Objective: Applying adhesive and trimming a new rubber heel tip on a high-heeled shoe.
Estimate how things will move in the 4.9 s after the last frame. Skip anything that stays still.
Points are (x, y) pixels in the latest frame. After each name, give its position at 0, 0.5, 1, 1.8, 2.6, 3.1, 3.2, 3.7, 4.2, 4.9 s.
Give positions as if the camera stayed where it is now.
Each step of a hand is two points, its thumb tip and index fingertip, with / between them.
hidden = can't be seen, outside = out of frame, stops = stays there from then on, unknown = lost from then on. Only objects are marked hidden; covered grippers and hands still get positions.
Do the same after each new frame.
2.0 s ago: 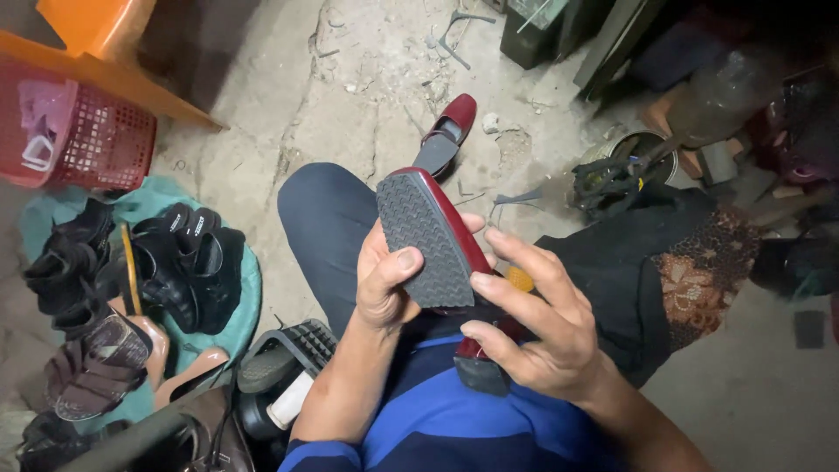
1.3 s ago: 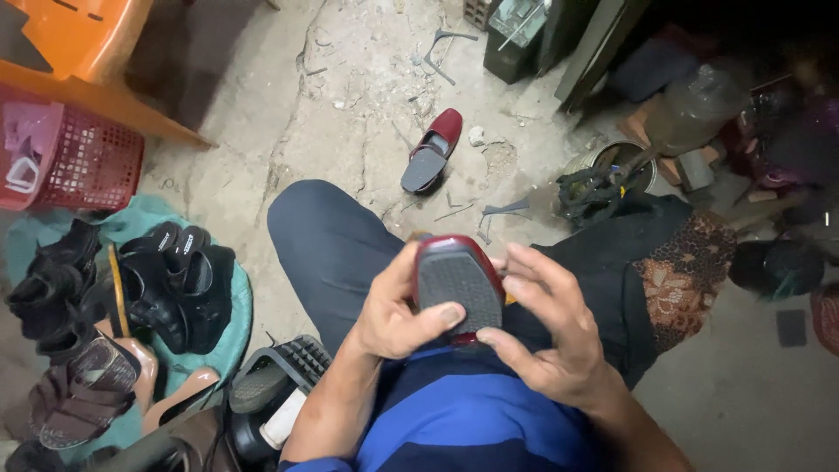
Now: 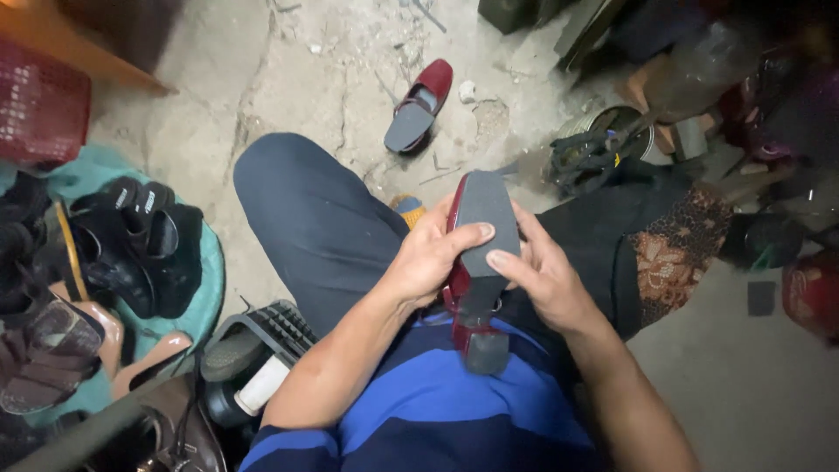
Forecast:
red high-heeled shoe: (472, 288) (470, 284) (480, 278) (517, 277) (507, 260) (505, 291) (501, 292) (496, 291) (516, 285) (518, 300)
gray rubber sole piece: (486, 223) (493, 220) (511, 218) (543, 243) (508, 278) (497, 236) (492, 236) (482, 239) (487, 243) (489, 269)
left hand: (489, 227)/(487, 205) (492, 206)/(500, 205) (468, 208)/(493, 194) (517, 259)/(514, 192) (502, 259)/(501, 218) (495, 200)/(501, 175) (487, 200)/(491, 173) (478, 201)/(484, 175) (485, 203)/(492, 179) (486, 235)/(490, 208)
right hand: (494, 256)/(502, 197) (490, 252)/(490, 195) (514, 251)/(517, 193) (532, 291)/(583, 221) (502, 317)/(532, 256) (496, 270)/(520, 188) (490, 268)/(511, 188) (476, 282)/(508, 197) (471, 296)/(508, 207) (485, 322)/(513, 247)

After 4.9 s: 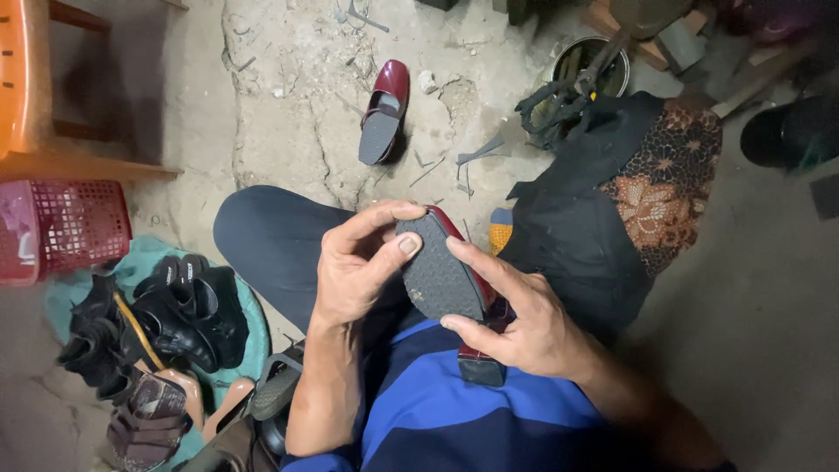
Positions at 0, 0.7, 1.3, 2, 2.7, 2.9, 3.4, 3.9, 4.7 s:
red high-heeled shoe: (475, 295) (463, 296) (479, 310) (480, 297) (473, 284) (476, 286) (501, 268) (508, 292) (566, 254)
gray rubber sole piece: (438, 271) (456, 324) (463, 331) (449, 267) (447, 234) (459, 229) (503, 208) (506, 236) (530, 204)
left hand: (425, 240)/(421, 212) (436, 313)/(418, 264) (438, 327)/(445, 290) (435, 236)/(431, 210) (432, 202)/(429, 174) (446, 198)/(443, 166) (476, 169)/(489, 160) (428, 234)/(476, 197) (462, 245)/(450, 212)
right hand: (454, 323)/(455, 244) (464, 364)/(489, 311) (471, 370)/(501, 315) (461, 323)/(487, 239) (459, 285)/(480, 215) (469, 274)/(489, 203) (522, 233)/(526, 166) (553, 267)/(540, 226) (614, 256)/(552, 241)

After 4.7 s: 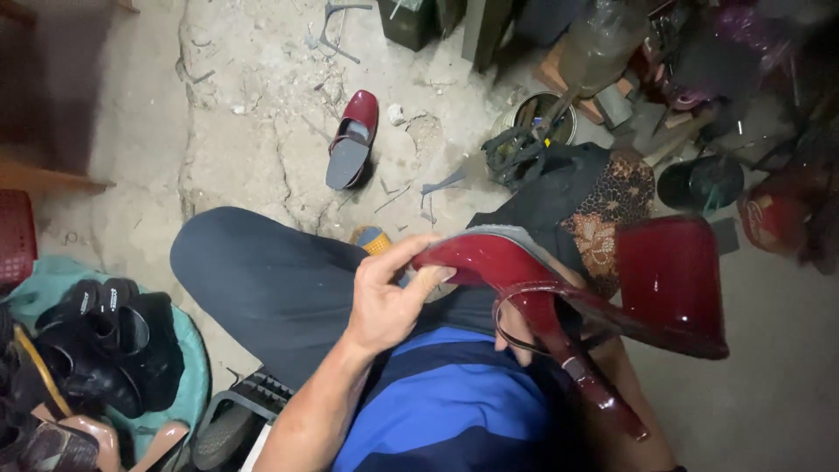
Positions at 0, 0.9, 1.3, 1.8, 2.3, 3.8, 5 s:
red high-heeled shoe: (544, 282) (618, 316) (621, 343) (637, 302) (644, 291) (664, 232) (654, 233)
gray rubber sole piece: (511, 236) (540, 268) (553, 280) (556, 264) (551, 262) (601, 217) (587, 189)
left hand: (451, 272)/(441, 240) (498, 299)/(497, 275) (500, 312)/(495, 283) (524, 318)/(510, 288) (513, 336)/(514, 287) (358, 38)/(357, 36) (383, 111)/(388, 92)
right hand: (582, 285)/(527, 270) (575, 331)/(560, 264) (580, 306)/(570, 269) (596, 301)/(581, 251) (607, 272)/(593, 243) (622, 237)/(633, 208) (601, 241)/(601, 180)

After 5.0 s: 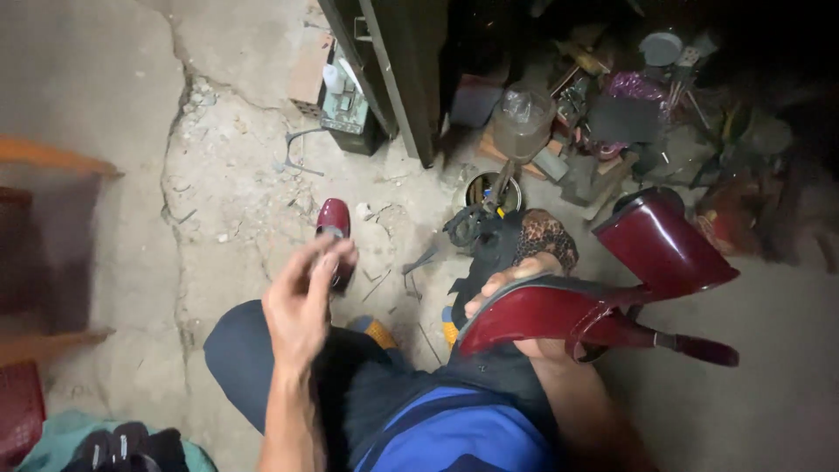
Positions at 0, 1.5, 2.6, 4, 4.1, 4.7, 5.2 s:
red high-heeled shoe: (583, 312) (600, 401) (620, 397) (624, 388) (623, 375) (430, 359) (342, 324)
gray rubber sole piece: (522, 283) (535, 365) (560, 360) (539, 356) (534, 348) (473, 338) (438, 332)
thin blue-tipped pen: hidden outside outside (479, 462) (462, 461) hidden hidden
left hand: (340, 256)/(341, 238) outside outside outside outside (434, 403)/(415, 359) (294, 306)/(300, 333)
right hand: (545, 326)/(530, 274) (557, 379)/(531, 362) (546, 346)/(505, 360) (565, 375)/(552, 348) (564, 373)/(556, 336) (435, 378)/(424, 348) (461, 294)/(425, 293)

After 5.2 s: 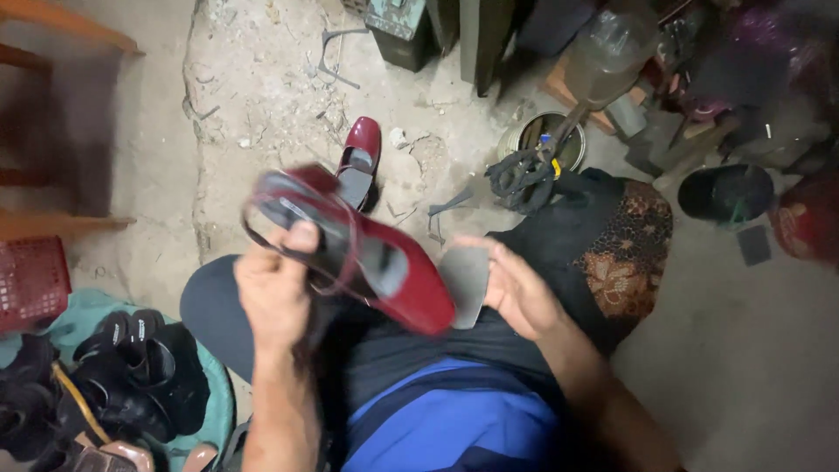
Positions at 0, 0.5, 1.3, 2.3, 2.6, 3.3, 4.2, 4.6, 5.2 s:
red high-heeled shoe: (361, 256) (417, 190) (415, 208) stops
gray rubber sole piece: (464, 283) (529, 165) (580, 125) (571, 130) (547, 153) (416, 300) (413, 318) (422, 323) (431, 325)
large scissors with cloth-wrapped handles: (527, 173) (527, 173) (527, 173) (467, 210) (444, 224) (346, 354) (348, 365) (356, 362) (369, 357)
left hand: (310, 227)/(314, 258) (412, 181)/(408, 186) (386, 188)/(382, 200) (495, 189)/(494, 184) (462, 253)/(439, 249) (381, 395)/(371, 377) (392, 404)/(371, 356) (397, 405)/(377, 357) (399, 396)/(383, 358)
right hand: (499, 246)/(456, 238) (559, 133)/(533, 120) (614, 112)/(600, 108) (586, 119)/(596, 108) (562, 138)/(567, 131) (424, 283)/(425, 266) (419, 303)/(422, 278) (424, 308)/(430, 293) (427, 309)/(434, 299)

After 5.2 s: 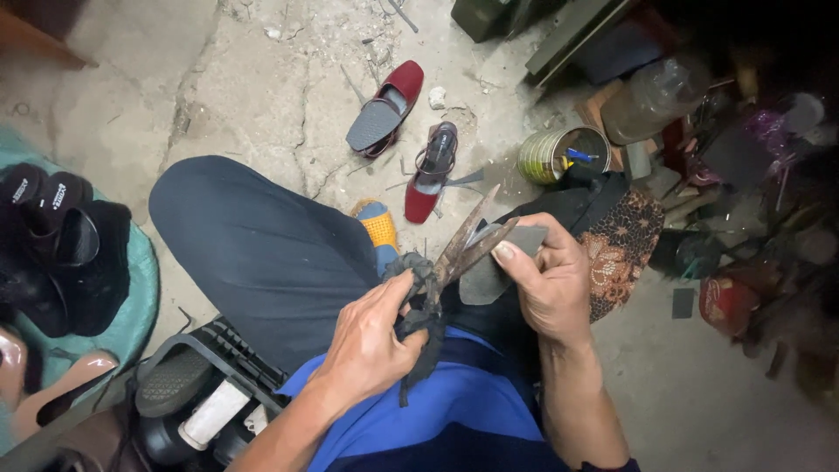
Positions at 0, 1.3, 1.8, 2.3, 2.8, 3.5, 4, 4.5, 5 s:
red high-heeled shoe: (430, 174) (430, 174) (430, 174) (430, 174) (430, 174) (424, 169) (489, 231) (415, 204) (391, 304)
gray rubber sole piece: (498, 262) (500, 268) (495, 255) (609, 178) (671, 145) (651, 136) (573, 173) (489, 239) (421, 270)
large scissors with cloth-wrapped handles: (442, 271) (443, 277) (447, 263) (485, 201) (581, 146) (553, 166) stops
left hand: (417, 331)/(414, 289) (418, 329)/(414, 277) (425, 314)/(422, 272) (466, 233)/(452, 214) (553, 179)/(563, 159) (417, 202)/(416, 198) (502, 284)/(475, 181) (454, 261)/(426, 181) (365, 238)/(387, 179)
right hand: (500, 245)/(510, 238) (500, 254)/(510, 249) (497, 243)/(497, 234) (615, 177)/(629, 172) (704, 148)/(703, 153) (678, 141)/(690, 136) (606, 175)/(619, 165) (502, 252)/(520, 233) (445, 323)/(434, 309)

